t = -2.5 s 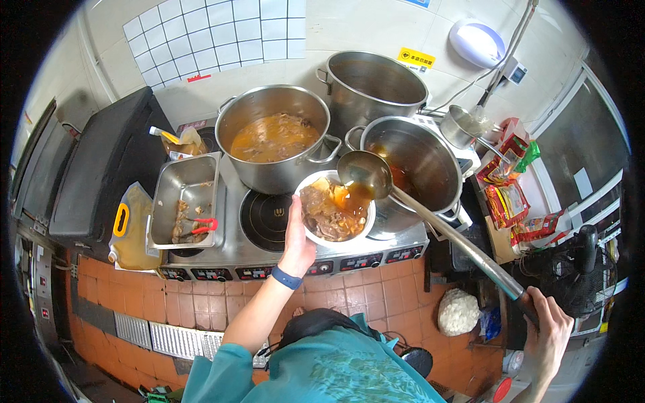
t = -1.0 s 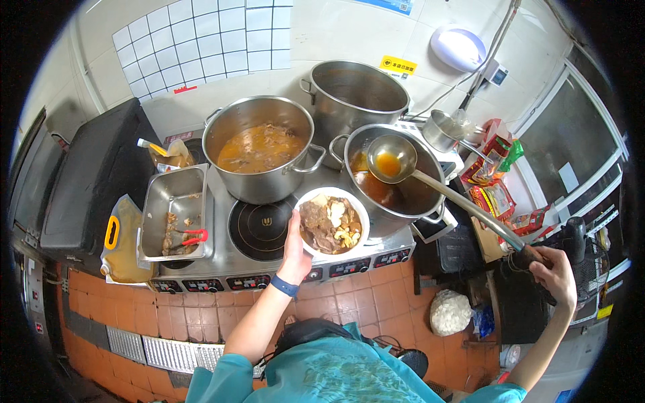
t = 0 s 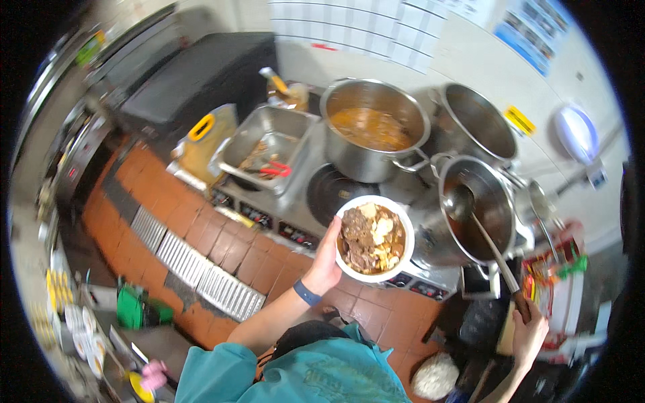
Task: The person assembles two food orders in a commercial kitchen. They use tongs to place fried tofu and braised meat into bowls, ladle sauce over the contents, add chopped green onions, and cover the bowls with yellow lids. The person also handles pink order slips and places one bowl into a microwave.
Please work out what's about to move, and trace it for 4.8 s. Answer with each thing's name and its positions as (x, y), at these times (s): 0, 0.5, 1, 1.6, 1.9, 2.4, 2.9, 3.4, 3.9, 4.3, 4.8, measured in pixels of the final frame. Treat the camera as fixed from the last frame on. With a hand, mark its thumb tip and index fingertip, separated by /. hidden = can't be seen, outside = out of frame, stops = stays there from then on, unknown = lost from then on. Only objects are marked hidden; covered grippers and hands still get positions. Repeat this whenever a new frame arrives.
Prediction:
white bowl of meat and tofu: (373, 239) (294, 306) (214, 383) outside outside outside outside stops
left hand: (337, 218)/(355, 216) (258, 307)/(270, 289) (199, 399)/(200, 382) outside outside outside outside outside stops
right hand: (518, 316)/(528, 302) (437, 256)/(438, 231) (220, 361)/(218, 350) outside outside outside outside outside outside outside outside

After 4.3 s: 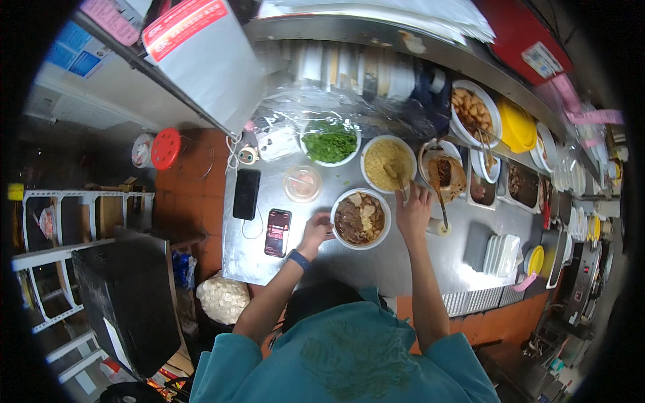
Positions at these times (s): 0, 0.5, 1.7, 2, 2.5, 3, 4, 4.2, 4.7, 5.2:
handful of chopped green onions: hidden (349, 145) (367, 228) (367, 228) (367, 228) (367, 228) hidden hidden hidden hidden
round yellow lid: (518, 124) (518, 124) (518, 124) (508, 117) (510, 120) (533, 194) (364, 226) (365, 224) (369, 240) (379, 242)
left hand: (329, 227)/(333, 215) (336, 226)/(337, 219) (329, 238)/(328, 229) (323, 256)/(324, 248) (323, 254)/(324, 247) (322, 257)/(325, 251) (341, 211)/(342, 207) (351, 199)/(350, 198) (357, 213)/(355, 211) (366, 266)/(354, 250)
right hand: (405, 190)/(411, 182) (349, 140)/(349, 127) (528, 151)/(532, 147) (508, 134)/(508, 124) (509, 133)/(510, 126) (537, 214)/(541, 207) (390, 215)/(388, 215) (387, 210)/(384, 212) (387, 219)/(388, 218) (381, 266)/(380, 261)

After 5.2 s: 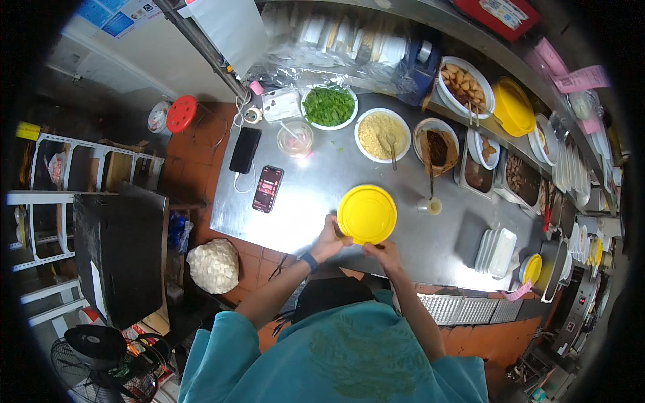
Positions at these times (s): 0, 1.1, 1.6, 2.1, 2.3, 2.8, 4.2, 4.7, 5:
round yellow lid: (367, 215) (569, 247) hidden hidden hidden hidden hidden hidden hidden
long pink order slip: (579, 80) (579, 80) (579, 80) (579, 80) (579, 80) (579, 80) (570, 45) hidden hidden
right hand: (368, 243)/(367, 239) (564, 270)/(560, 256) unknown

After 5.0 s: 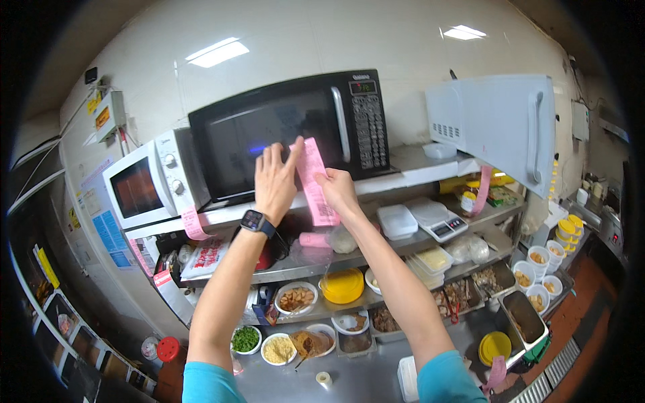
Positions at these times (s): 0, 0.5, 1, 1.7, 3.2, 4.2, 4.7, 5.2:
full pink paper roll: (371, 234) (371, 234) (371, 234) (371, 234) (387, 241) (301, 402) outside outside
left hand: (284, 171)/(300, 138) (274, 186)/(292, 164) outside outside (329, 402)/(325, 401) outside/(294, 392) outside outside
right hand: (315, 174)/(316, 179) (338, 331)/(338, 333) outside (404, 374)/(406, 358) (388, 249)/(400, 236) (323, 393)/(325, 400) outside/(311, 397) outside

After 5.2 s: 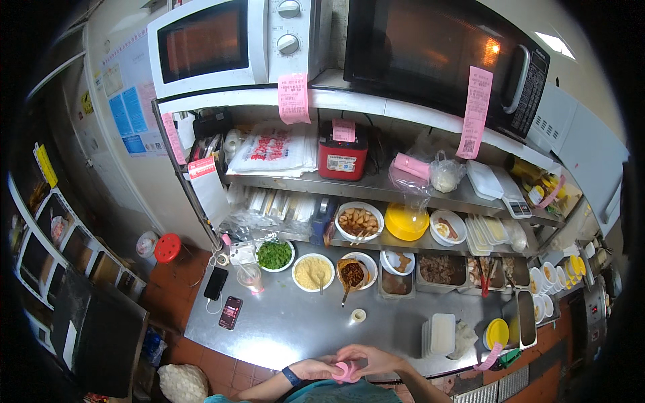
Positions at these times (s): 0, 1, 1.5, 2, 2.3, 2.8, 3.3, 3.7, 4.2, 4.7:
full pink paper roll: (346, 371) (345, 353) (362, 336) (357, 345) (349, 344) (346, 345) (345, 344) (345, 343) (344, 341) (388, 229)
nearly used-up pink paper roll: hidden hidden hidden hidden hidden hidden hidden (351, 136) (340, 129) (310, 130)
scrap of pink receipt paper: (344, 131) (344, 131) (344, 131) (344, 131) (344, 131) (345, 128) (354, 132) (353, 130) (342, 126) (326, 122)
left hand: (341, 371)/(352, 363) (345, 343)/(357, 349) (330, 188)/(317, 175) (334, 162)/(319, 141) (331, 160)/(320, 141) (353, 132)/(334, 128) (350, 144)/(341, 139) (339, 144)/(352, 136) (344, 136)/(347, 131) (320, 137)/(314, 125)
right hand: (351, 374)/(344, 360) (350, 357)/(355, 355) (363, 338)/(362, 331) (359, 346)/(361, 344) (352, 346)/(352, 343) (349, 347)/(352, 347) (349, 346)/(352, 346) (349, 344)/(352, 345) (348, 342)/(352, 343) (385, 238)/(393, 236)

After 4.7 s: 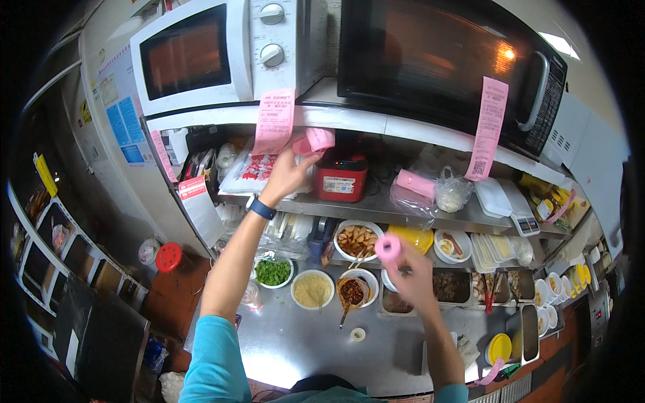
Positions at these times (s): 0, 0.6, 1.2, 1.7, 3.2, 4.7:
full pink paper roll: (389, 249) (344, 146) hidden hidden hidden hidden
nearly used-up pink paper roll: (305, 146) (242, 188) (274, 153) (310, 142) (286, 246) (283, 388)
scrap of pink receipt paper: (321, 138) (259, 205) (295, 157) (331, 148) (305, 258) (347, 388)
black receipt printer cover: (347, 142) (347, 142) (347, 142) (348, 158) (342, 146) (342, 146)
left hand: (316, 155)/(310, 141) (260, 202)/(262, 193) (309, 157)/(311, 155) (333, 156)/(321, 152) (321, 256)/(311, 257) (280, 375)/(288, 375)
right hand: (385, 264)/(393, 262) (339, 152)/(346, 148) (345, 156)/(343, 151) (345, 155)/(344, 153) (370, 193)/(369, 184) (343, 378)/(338, 378)

